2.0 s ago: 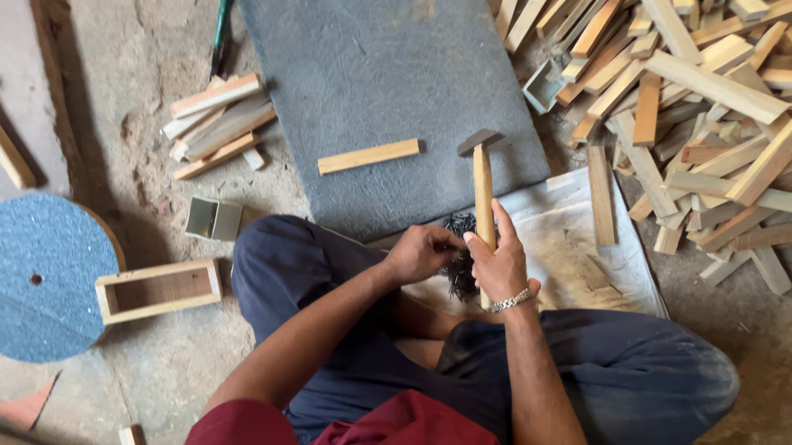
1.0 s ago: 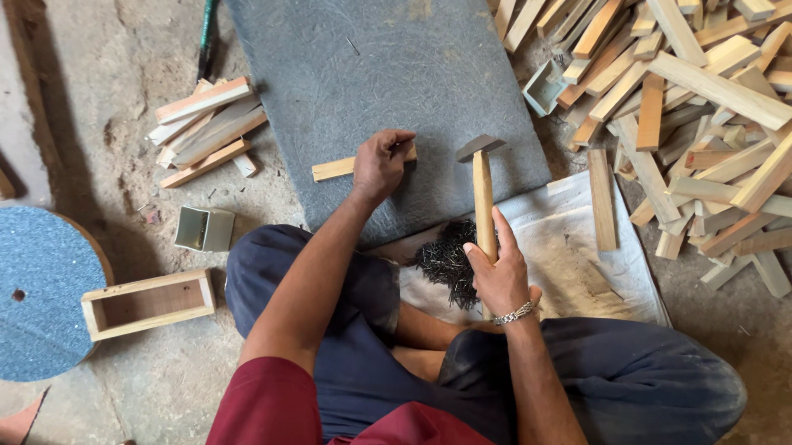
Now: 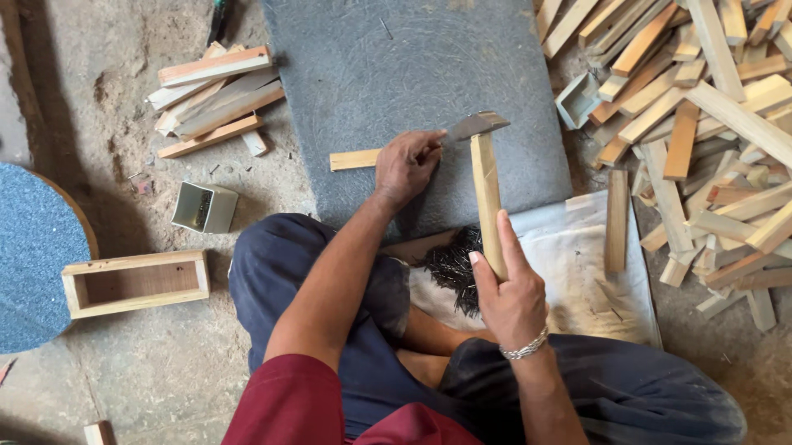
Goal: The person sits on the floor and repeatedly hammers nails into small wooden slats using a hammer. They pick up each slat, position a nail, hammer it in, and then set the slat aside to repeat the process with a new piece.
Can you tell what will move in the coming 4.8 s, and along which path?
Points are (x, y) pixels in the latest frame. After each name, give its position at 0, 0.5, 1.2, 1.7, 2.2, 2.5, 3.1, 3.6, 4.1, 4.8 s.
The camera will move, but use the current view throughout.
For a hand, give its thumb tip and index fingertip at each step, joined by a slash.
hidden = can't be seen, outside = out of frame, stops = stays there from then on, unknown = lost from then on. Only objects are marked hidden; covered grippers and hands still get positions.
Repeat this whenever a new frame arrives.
wooden-handled hammer: (488, 198) (493, 183) (483, 203) (495, 250) (489, 291) (484, 261) (513, 264) (497, 221) (508, 250) (507, 249)
pale yellow wooden slat: (376, 157) (379, 157) (380, 155) (292, 100) (237, 103) stops
reddish wooden slat: (631, 89) (631, 89) (631, 89) (631, 89) (639, 100) (628, 107) (436, 183) (409, 198) stops
left hand: (439, 152)/(441, 131) (437, 154)/(429, 109) (432, 162)/(426, 108) (313, 121)/(328, 100) (600, 135)/(594, 115) (595, 118)/(584, 120) (382, 187)/(379, 176) (453, 284)/(456, 267) (469, 286)/(470, 282) (439, 204)/(441, 197)
right hand: (474, 255)/(504, 211) (466, 245)/(497, 204) (471, 252)/(494, 213) (479, 282)/(503, 244) (482, 279)/(519, 248) (476, 276)/(488, 245) (494, 286)/(516, 254) (483, 260)/(511, 218) (488, 283)/(519, 245) (490, 278)/(513, 243)

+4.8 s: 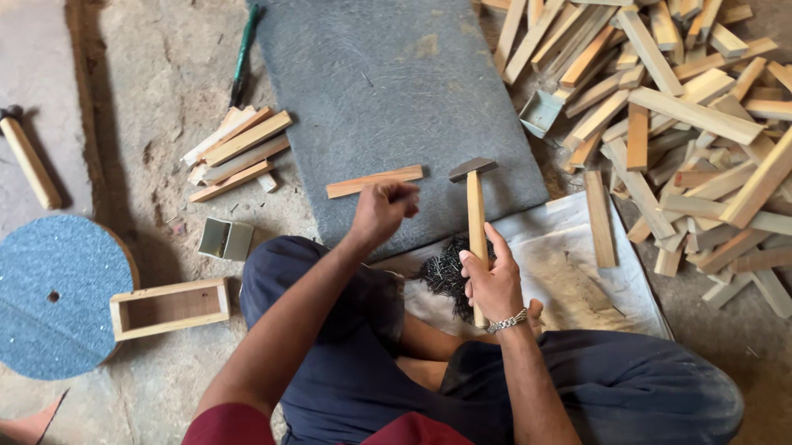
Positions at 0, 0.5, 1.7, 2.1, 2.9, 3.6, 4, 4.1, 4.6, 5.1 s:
wooden-handled hammer: (476, 229) (474, 223) (436, 191) (430, 197) (466, 225) (480, 229) (461, 218) (468, 220) (478, 232) (489, 230)
reddish wooden slat: (374, 180) (367, 171) (348, 165) (345, 166) (353, 167) (390, 178) (367, 186) stops
left hand: (415, 199)/(417, 193) (411, 164)/(418, 155) (416, 169)/(396, 121) (416, 170)/(395, 122) (415, 161)/(415, 126) (390, 201)/(371, 194) (460, 286)/(461, 277) (458, 287)/(458, 282) (450, 252)/(446, 253) (411, 169)/(411, 167)
right hand: (462, 255)/(483, 225) (459, 248)/(481, 220) (436, 236)/(452, 196) (431, 237)/(445, 199) (456, 261)/(479, 224) (469, 266)/(490, 228) (457, 256)/(473, 216) (460, 259)/(476, 220) (467, 268)/(488, 229) (475, 264)/(501, 229)

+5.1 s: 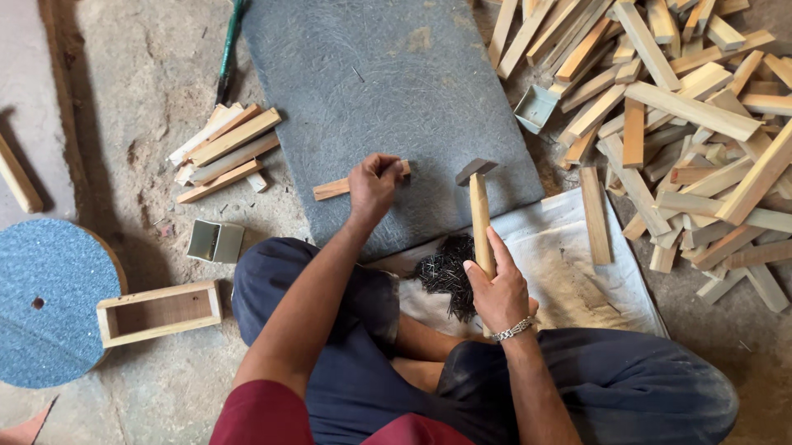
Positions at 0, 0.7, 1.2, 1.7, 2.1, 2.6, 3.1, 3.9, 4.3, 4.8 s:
wooden-handled hammer: (480, 229) (477, 218) (464, 212) (425, 192) (420, 197) (421, 204) (459, 245) (449, 229) (449, 251) (484, 245)
reddish wooden slat: (355, 182) (350, 171) (349, 167) (345, 167) (343, 169) (347, 170) (317, 163) (192, 141) stops
orange-tan wooden slat: (596, 111) (596, 111) (596, 111) (596, 111) (596, 111) (596, 111) (596, 111) (586, 110) (502, 142) (394, 169)
left hand: (400, 165)/(399, 163) (401, 154)/(402, 148) (401, 157)/(404, 147) (403, 162)/(387, 123) (402, 163)/(380, 121) (400, 173)/(380, 123) (329, 168)/(348, 157) (582, 155)/(567, 140) (471, 159)/(475, 169) (360, 191)/(371, 180)
right hand: (467, 264)/(492, 227) (462, 258)/(489, 222) (454, 253)/(476, 215) (425, 236)/(438, 194) (425, 237)/(436, 198) (431, 243)/(438, 207) (449, 270)/(470, 235) (436, 262)/(451, 237) (439, 262)/(453, 240) (463, 270)/(493, 239)

